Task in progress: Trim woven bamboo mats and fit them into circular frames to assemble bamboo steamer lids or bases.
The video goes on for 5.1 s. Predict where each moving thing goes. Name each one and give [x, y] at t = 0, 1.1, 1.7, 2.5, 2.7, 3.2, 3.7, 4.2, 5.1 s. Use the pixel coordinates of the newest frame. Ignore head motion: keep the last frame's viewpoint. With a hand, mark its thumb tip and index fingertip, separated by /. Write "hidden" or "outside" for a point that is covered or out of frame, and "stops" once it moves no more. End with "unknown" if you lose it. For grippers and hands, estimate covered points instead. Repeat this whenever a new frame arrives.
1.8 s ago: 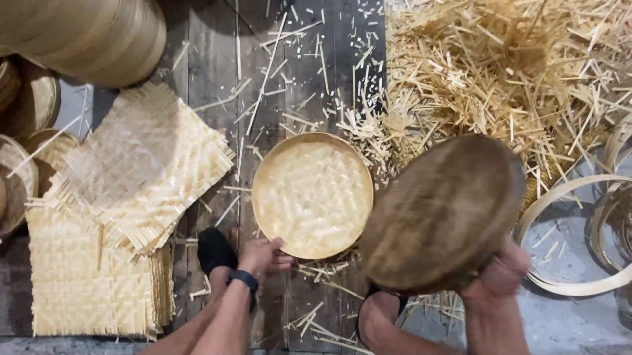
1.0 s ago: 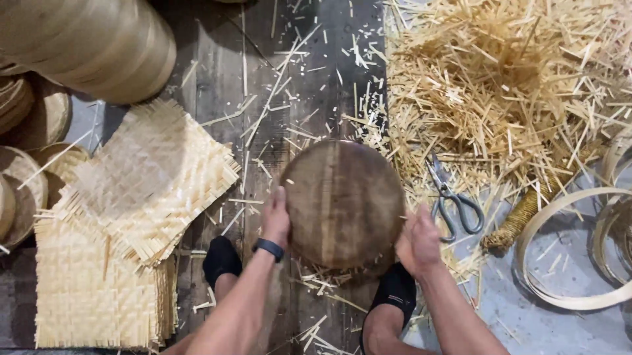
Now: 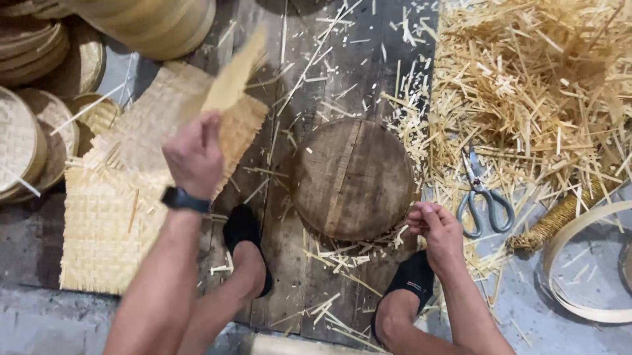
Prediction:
woven bamboo mat: [233, 84] [356, 170] [356, 165] [333, 172] [337, 167] [354, 161] stops
thin bamboo hoop: [604, 261] [604, 261] [604, 261] outside outside [382, 133] [357, 151] [356, 159] [357, 167]
left hand: [218, 120]/[220, 115] [300, 178]/[285, 173] [298, 174]/[287, 167] [294, 175]/[275, 166] [298, 173]/[267, 149] [270, 102]/[294, 92] [289, 153]/[283, 142] [299, 164]/[296, 152] [294, 174]/[292, 166]
right hand: [427, 206]/[417, 204] [349, 207]/[354, 176] [346, 209]/[352, 176] [603, 272]/[606, 272] outside [466, 123]/[508, 80] [427, 158]/[432, 145] [418, 163]/[427, 159] [416, 168]/[422, 167]

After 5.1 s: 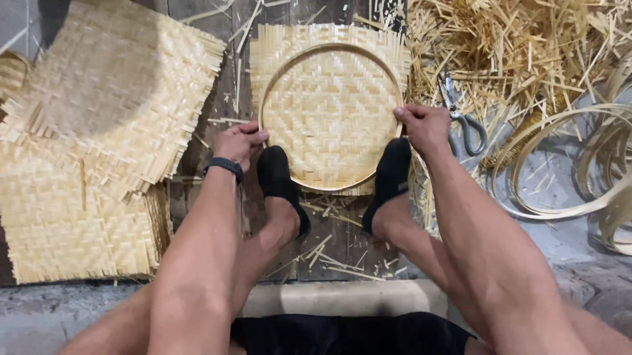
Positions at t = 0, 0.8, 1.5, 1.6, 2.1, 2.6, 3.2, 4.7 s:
round dark wooden mold: hidden hidden hidden hidden hidden hidden [345, 75] [345, 122]
woven bamboo mat: [330, 110] [341, 107] [332, 114] [330, 117] [324, 118] [327, 100] [344, 100] [347, 121]
thin bamboo hoop: [331, 116] [337, 101] [330, 98] [329, 103] [324, 105] [329, 99] [357, 98] [360, 113]
gray-handled scissors: [456, 115] [456, 115] [456, 115] [456, 115] [456, 115] [456, 115] [456, 115] [419, 142]
left hand: [262, 132]/[257, 123] [323, 32]/[327, 28] [325, 42]/[309, 57] [324, 40]/[311, 56] [273, 51]/[273, 72] [252, 69]/[245, 92] [205, 79]/[235, 98] [385, 134]/[359, 87]
right hand: [396, 109]/[401, 107] [309, 167]/[303, 139] [372, 39]/[387, 40] [372, 54]/[378, 72] [379, 52]/[376, 79] [470, 96]/[482, 119] [471, 80]/[439, 86] [421, 151]/[434, 150]

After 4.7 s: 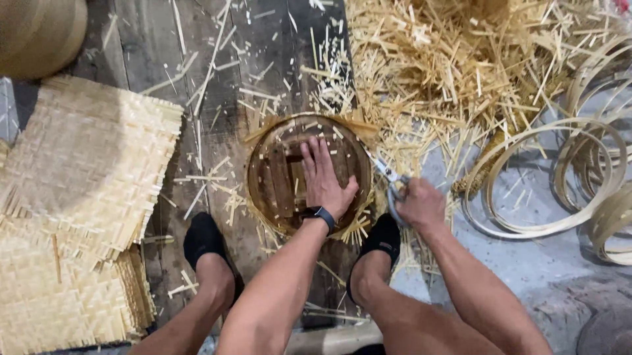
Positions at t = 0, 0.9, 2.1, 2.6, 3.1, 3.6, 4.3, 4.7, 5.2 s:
round dark wooden mold: [309, 175] [304, 175] [302, 176] [303, 177] [299, 179] [299, 175] [299, 179] [295, 175] [300, 178]
woven bamboo mat: [309, 175] [304, 175] [302, 176] [303, 177] [299, 179] [299, 175] [299, 179] [295, 175] [300, 178]
thin bamboo hoop: [309, 175] [304, 175] [302, 176] [303, 177] [299, 179] [299, 175] [299, 179] [295, 175] [300, 178]
gray-handled scissors: [394, 181] [402, 156] [382, 157] [389, 162] [380, 158] [388, 156] [360, 142] [368, 145] [367, 147]
left hand: [352, 181]/[318, 140] [335, 208]/[337, 157] [337, 214]/[320, 168] [314, 215]/[326, 183] [339, 181]/[295, 147] [333, 205]/[316, 150] [309, 224]/[327, 170] [335, 178]/[299, 157] [331, 208]/[314, 165]
right hand: [395, 191]/[410, 188] [402, 167]/[417, 165] [380, 164]/[401, 159] [399, 168]/[407, 158] [387, 162]/[400, 160] [396, 162]/[404, 159] [370, 157]/[385, 139] [372, 157]/[389, 136] [374, 159]/[395, 140]

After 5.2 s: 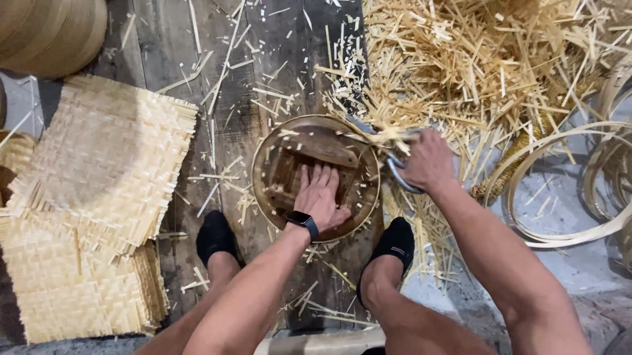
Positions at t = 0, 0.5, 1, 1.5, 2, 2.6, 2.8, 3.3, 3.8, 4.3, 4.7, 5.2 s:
round dark wooden mold: [316, 177] [321, 182] [331, 182] [332, 185] [320, 189] [341, 169] [343, 170] [317, 166] [339, 244] [414, 184] [357, 185] [335, 219]
woven bamboo mat: [316, 177] [321, 182] [327, 183] [326, 188] [319, 189] [336, 168] [338, 169] [312, 169] [345, 172] hidden hidden hidden
woven bamboo mat: [105, 163] [105, 163] [105, 163] [105, 163] [105, 163] [105, 163] [105, 163] [105, 163] [105, 163] [105, 163] [92, 169] [286, 115]
thin bamboo hoop: [316, 177] [321, 182] [327, 183] [326, 188] [319, 189] [336, 168] [338, 169] [312, 166] [345, 172] hidden hidden hidden
gray-handled scissors: [385, 146] [383, 147] [442, 140] stops
left hand: [346, 208]/[330, 165] [333, 226]/[340, 181] [331, 118]/[328, 110] [353, 129]/[344, 127] [267, 158]/[265, 159] [312, 226]/[308, 225] [312, 224]/[306, 222] [292, 201]/[277, 192] [316, 218]/[322, 213] [248, 127]/[238, 110] [145, 169]/[147, 175] [281, 212]/[293, 196]
right hand: [392, 159]/[415, 139] [390, 160]/[418, 156] [430, 167]/[454, 151] [384, 182]/[386, 182] [375, 209]/[376, 211] [388, 203]/[394, 204] [389, 203]/[395, 204] [309, 183]/[333, 151] [514, 201]/[504, 177] [453, 177]/[432, 159] [435, 160]/[404, 164] [411, 176]/[390, 174]

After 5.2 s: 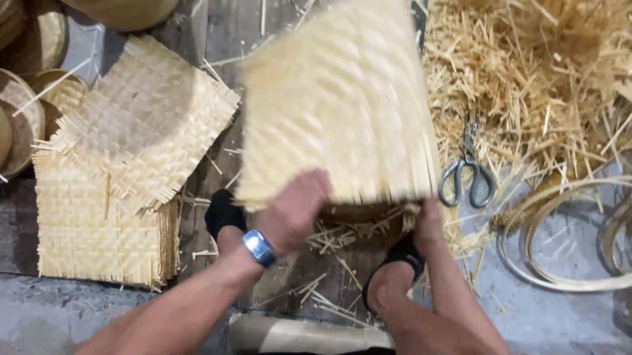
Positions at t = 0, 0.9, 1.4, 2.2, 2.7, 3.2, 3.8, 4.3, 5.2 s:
woven bamboo mat: [338, 108] [343, 155] [353, 155] [340, 160] [344, 150] [344, 150] [344, 150] [344, 150] [356, 153]
thin bamboo hoop: [585, 233] [585, 233] [585, 233] [620, 249] outside [356, 137] [342, 153] [347, 154] [357, 159]
left hand: [314, 195]/[329, 182] [288, 160]/[274, 163] [303, 175]/[299, 179] [292, 165]/[273, 161] [382, 145]/[352, 107] [263, 113]/[278, 113] [282, 151]/[277, 136] [285, 155]/[280, 148] [359, 99]/[360, 90]
right hand: [431, 190]/[410, 186] [338, 197]/[342, 167] [338, 197]/[344, 164] [503, 242]/[526, 244] [512, 234]/[505, 215] [446, 139]/[449, 118] [404, 160]/[408, 150] [406, 157]/[413, 154] [315, 222]/[323, 183]

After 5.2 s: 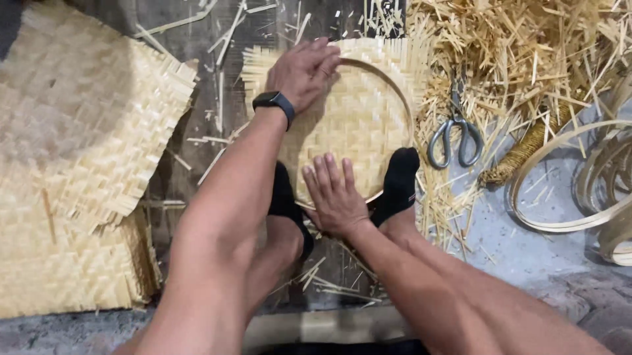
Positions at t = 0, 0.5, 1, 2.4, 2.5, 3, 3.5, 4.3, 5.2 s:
round dark wooden mold: hidden hidden hidden hidden hidden [351, 124] [331, 143] [331, 135] [330, 142]
woven bamboo mat: [338, 126] [333, 142] [328, 146] [316, 129] [317, 139] [344, 123] [326, 143] [324, 137] [323, 145]
thin bamboo hoop: [341, 133] [336, 131] [333, 137] [330, 139] [338, 149] [389, 127] [357, 143] [356, 133] [354, 141]
gray-handled scissors: [456, 120] [456, 120] [456, 120] [456, 120] [456, 120] [456, 120] [423, 130] [408, 129] [395, 119]
left hand: [337, 62]/[336, 51] [334, 58]/[329, 72] [328, 62]/[315, 79] [234, 98]/[247, 106] [234, 107]/[251, 106] [253, 98]/[279, 103] [362, 107]/[292, 114] [365, 150]/[352, 103] [335, 186]/[368, 144]
right hand: [303, 210]/[307, 167] [354, 68]/[351, 69] [388, 85]/[384, 105] [419, 131]/[418, 129] [404, 120]/[393, 127] [439, 124]/[415, 121] [413, 162]/[435, 152] [409, 145]/[427, 139] [397, 131]/[421, 119]

